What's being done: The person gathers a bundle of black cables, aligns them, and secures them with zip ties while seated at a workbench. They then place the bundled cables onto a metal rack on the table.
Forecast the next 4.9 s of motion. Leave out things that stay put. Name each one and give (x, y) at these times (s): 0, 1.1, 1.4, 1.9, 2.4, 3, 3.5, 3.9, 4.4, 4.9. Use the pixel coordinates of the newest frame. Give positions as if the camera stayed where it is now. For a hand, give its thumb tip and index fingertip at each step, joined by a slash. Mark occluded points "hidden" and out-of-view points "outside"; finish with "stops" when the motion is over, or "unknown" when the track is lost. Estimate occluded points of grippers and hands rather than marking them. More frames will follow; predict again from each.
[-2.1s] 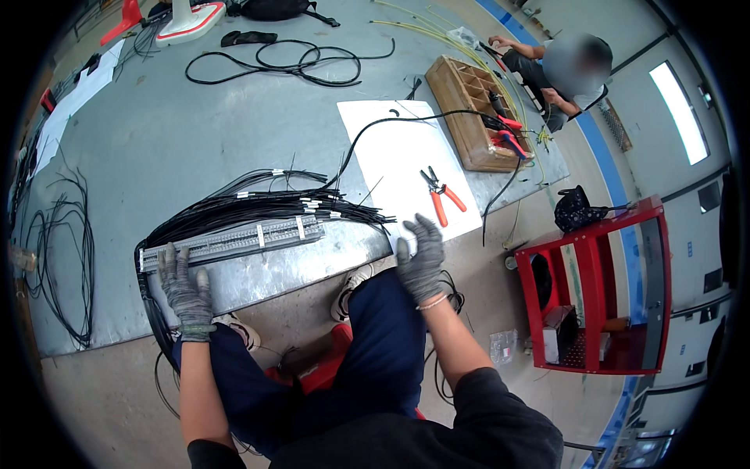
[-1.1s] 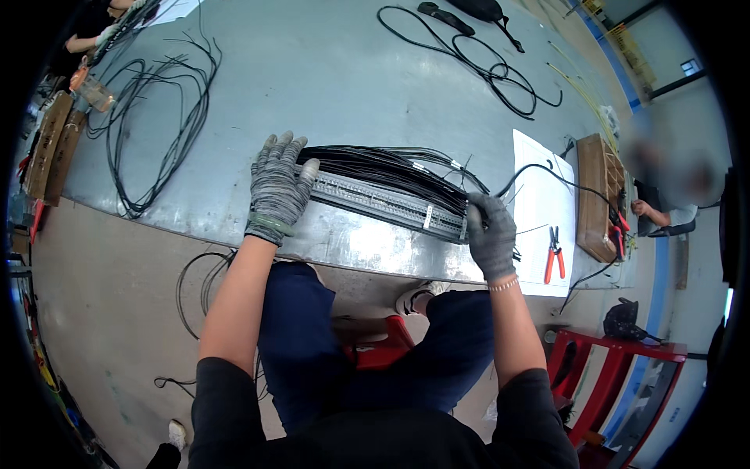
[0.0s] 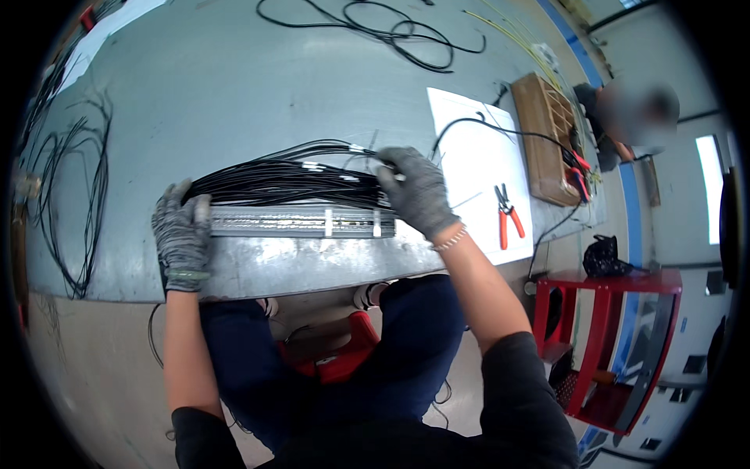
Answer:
bundle of black cables with white labels: (349, 148) (359, 140) (355, 133) (338, 143) (338, 154) (349, 145) stops
left hand: (203, 204)/(199, 196) (362, 144)/(358, 133) (360, 136)/(358, 128) (348, 153)/(340, 135) (356, 156)/(346, 149) (342, 138)/(341, 138) (344, 142)/(344, 138) (345, 144)/(342, 135) (347, 144)/(348, 133) (347, 146)/(349, 136)
right hand: (382, 167)/(384, 153) (395, 140)/(401, 134) (386, 139)/(385, 140) (382, 128)/(363, 135) (376, 130)/(364, 135) (392, 131)/(375, 132) (371, 137)/(365, 140) stops

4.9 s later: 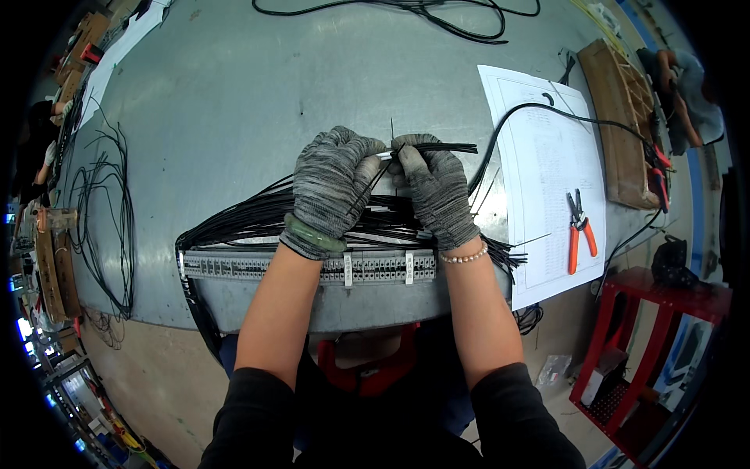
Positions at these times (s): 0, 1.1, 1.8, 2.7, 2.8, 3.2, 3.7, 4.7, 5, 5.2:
bundle of black cables with white labels: (383, 152) (381, 154) (382, 152) (381, 155) (382, 155) (385, 168) (389, 164) (372, 152) (368, 150) (364, 149)
left hand: (372, 161)/(373, 148) (372, 164)/(377, 140) (374, 160)/(369, 143) (374, 164)/(369, 147) (370, 164)/(368, 145) (374, 176)/(375, 160) (377, 168)/(373, 156) (350, 161)/(350, 154) stops
right hand: (403, 145)/(396, 150) (399, 143)/(399, 148) (396, 149)/(394, 146) (400, 147)/(391, 150) (399, 145)/(392, 151) (401, 154)/(396, 165) (403, 157)/(400, 160) (383, 157)/(384, 160) (375, 158)/(378, 158) (377, 157)/(379, 156)

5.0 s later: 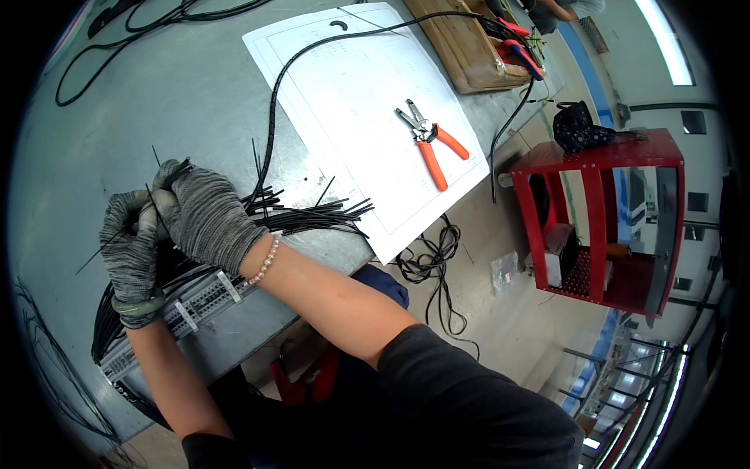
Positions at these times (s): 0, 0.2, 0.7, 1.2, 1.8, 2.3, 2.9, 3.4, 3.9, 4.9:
bundle of black cables with white labels: (158, 191) (153, 194) (151, 199) (150, 204) (153, 201) (152, 199) (160, 197) (149, 210) (149, 230) (140, 230)
left hand: (149, 208)/(148, 200) (149, 207)/(150, 198) (149, 208)/(151, 199) (141, 212)/(146, 196) (143, 211)/(148, 200) (144, 211)/(146, 201) (152, 216)/(150, 205) (151, 221)/(148, 227) (162, 247)/(157, 258) (153, 258)/(152, 267)
right hand: (160, 198)/(169, 194) (158, 198)/(166, 192) (162, 212)/(163, 198) (158, 201)/(166, 195) (162, 196)/(168, 195) (162, 193)/(169, 192) (168, 197)/(169, 185) (154, 185)/(154, 198) (142, 196)/(156, 221) (144, 191)/(156, 205)

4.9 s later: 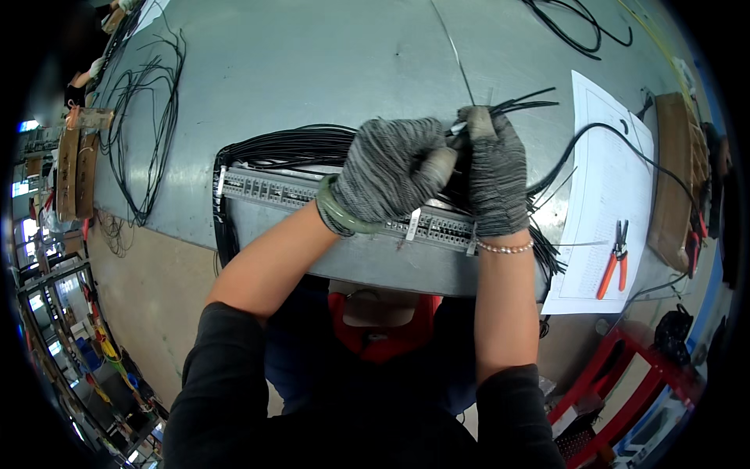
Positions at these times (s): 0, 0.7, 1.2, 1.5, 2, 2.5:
bundle of black cables with white labels: (457, 128) (466, 124) (463, 137) (465, 140) (457, 146) (457, 146)
single black cable with white label: hidden (326, 131) (290, 47) (316, 42) (373, 59) (353, 85)
left hand: (447, 158)/(434, 161) (332, 140)/(331, 158) (286, 15)/(308, 13) (308, 12)/(332, 1) (390, 61)/(397, 53) (354, 96)/(350, 85)
right hand: (475, 105)/(457, 120) (481, 103)/(461, 112) (481, 118)/(467, 130) (484, 121)/(469, 132) (575, 147)/(553, 168) (465, 12)/(445, 30)

